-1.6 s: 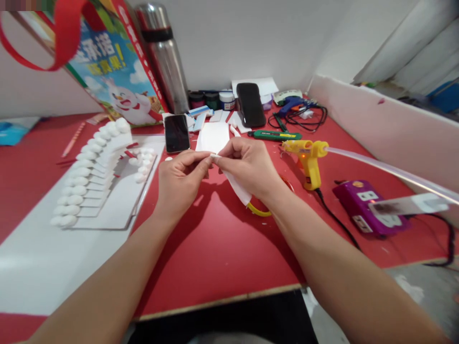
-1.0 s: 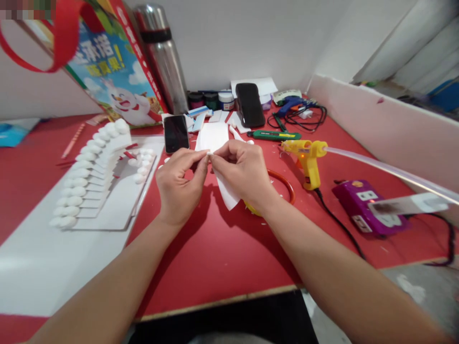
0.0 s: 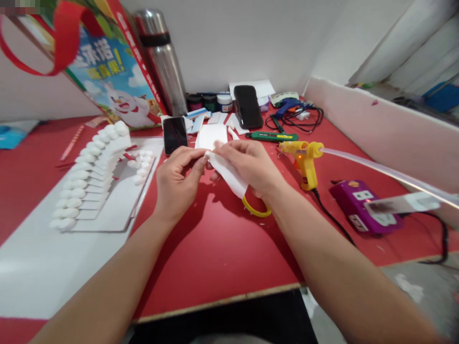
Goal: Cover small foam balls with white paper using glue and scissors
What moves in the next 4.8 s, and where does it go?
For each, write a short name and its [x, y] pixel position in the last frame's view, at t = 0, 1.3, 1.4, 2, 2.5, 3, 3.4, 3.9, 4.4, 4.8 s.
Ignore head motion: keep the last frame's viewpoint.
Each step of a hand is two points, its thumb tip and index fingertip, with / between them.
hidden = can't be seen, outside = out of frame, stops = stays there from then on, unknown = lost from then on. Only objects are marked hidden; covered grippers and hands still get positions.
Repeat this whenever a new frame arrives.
right hand: [211, 142]/[215, 157] [211, 150]/[207, 160] [207, 155]/[206, 159] [211, 158]/[214, 166] [207, 156]/[213, 161] [223, 145]/[209, 162] [208, 158]/[208, 167] [209, 157]/[218, 173] [212, 155]/[214, 170] [205, 160]/[210, 174]

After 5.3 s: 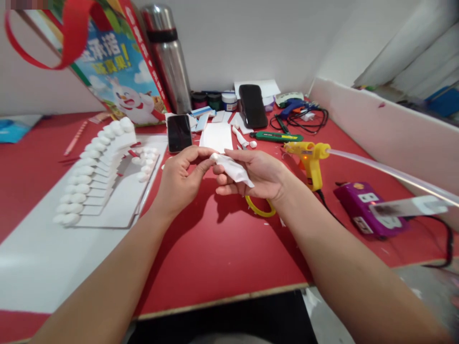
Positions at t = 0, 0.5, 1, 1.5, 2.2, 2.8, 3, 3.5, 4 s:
left hand: [216, 159]/[218, 157] [214, 156]/[214, 153] [217, 158]/[216, 152] [216, 157]/[219, 151] [215, 155]/[217, 150] [215, 156]/[217, 149] [215, 157]/[220, 151] [216, 156]/[218, 153] [215, 160]/[221, 146]
right hand: [223, 152]/[213, 158] [221, 151]/[219, 160] [220, 155]/[219, 164] [218, 154]/[216, 163] [217, 157]/[217, 170] [215, 155]/[215, 168] [214, 155]/[215, 168] [216, 155]/[219, 163] [215, 150]/[217, 158]

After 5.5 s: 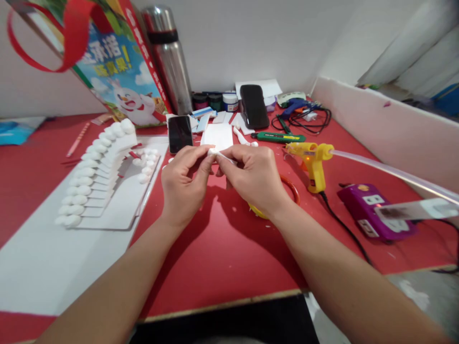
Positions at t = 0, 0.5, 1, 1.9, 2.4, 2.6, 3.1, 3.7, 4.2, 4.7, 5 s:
right hand: [215, 156]/[216, 170] [215, 157]/[216, 172] [215, 157]/[215, 171] [218, 156]/[220, 170] [221, 156]/[217, 167] [219, 159]/[217, 170] [220, 158]/[221, 168] [223, 144]/[218, 158] [215, 158]/[215, 167] [223, 158]/[222, 167] [220, 160]/[219, 170]

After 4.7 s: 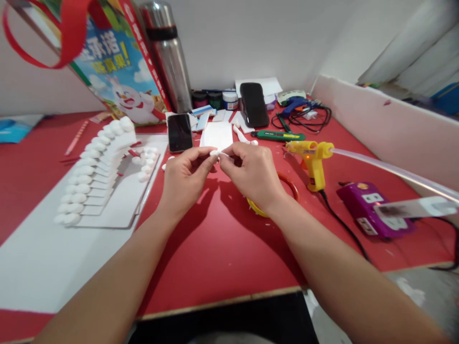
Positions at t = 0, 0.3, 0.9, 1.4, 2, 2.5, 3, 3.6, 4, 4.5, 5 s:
foam ball with white paper wrapping: [214, 153] [212, 153] [211, 158] [209, 158] [212, 160] [212, 159] [210, 160] [213, 163] [214, 155] [215, 154] [214, 159]
left hand: [221, 156]/[219, 151] [219, 157]/[216, 151] [218, 160]/[215, 156] [217, 161]/[215, 152] [216, 164]/[220, 157] [217, 162]/[217, 157] [219, 163]/[214, 159] [218, 163]/[216, 164] [215, 156]/[216, 152] [215, 157]/[219, 152] [218, 162]/[223, 154]
right hand: [223, 157]/[222, 165] [220, 158]/[219, 168] [218, 161]/[215, 167] [217, 162]/[216, 171] [219, 151]/[222, 166] [217, 159]/[218, 171] [217, 161]/[214, 171] [210, 160]/[209, 169] [211, 155]/[207, 158] [213, 158]/[205, 156] [212, 158]/[212, 167]

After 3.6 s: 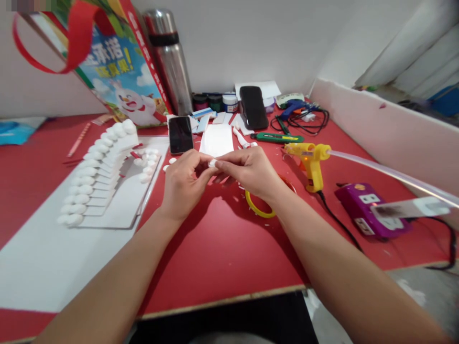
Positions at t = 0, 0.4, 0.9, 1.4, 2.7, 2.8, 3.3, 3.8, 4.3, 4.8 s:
foam ball with white paper wrapping: [213, 164] [215, 157] [215, 156] [214, 161] [203, 161] [203, 161] [214, 159] stops
left hand: [218, 165]/[216, 166] [215, 158]/[216, 154] [215, 159]/[219, 154] [218, 164]/[223, 156] [211, 160]/[212, 161] [211, 164]/[212, 161] [218, 162]/[217, 156] stops
right hand: [211, 162]/[210, 170] [211, 157]/[208, 160] [213, 160]/[206, 158] [213, 159]/[212, 169] [235, 134]/[231, 150] [233, 136]/[231, 153] [218, 159]/[220, 159] [229, 147]/[230, 159] [308, 188]/[316, 190] [301, 165]/[305, 177]

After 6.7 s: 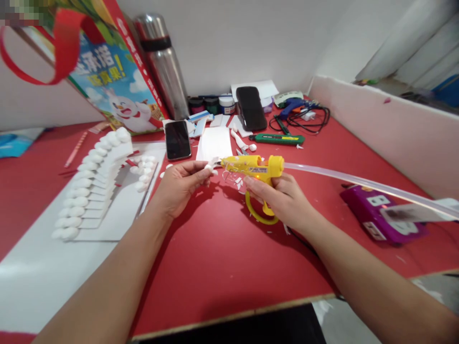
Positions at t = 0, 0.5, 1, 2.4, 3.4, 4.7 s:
yellow hot glue gun: [259, 173] [260, 173] [261, 172] [300, 159] stops
left hand: [215, 170]/[210, 165] [215, 170]/[212, 170] [216, 171]/[212, 168] [219, 172]/[215, 168] [221, 172]/[220, 170] [218, 171]/[215, 171]
right hand: [245, 179]/[256, 196] [247, 179]/[250, 194] [247, 178]/[262, 198] [284, 173]/[305, 175] [227, 164]/[225, 172] [227, 172]/[210, 171]

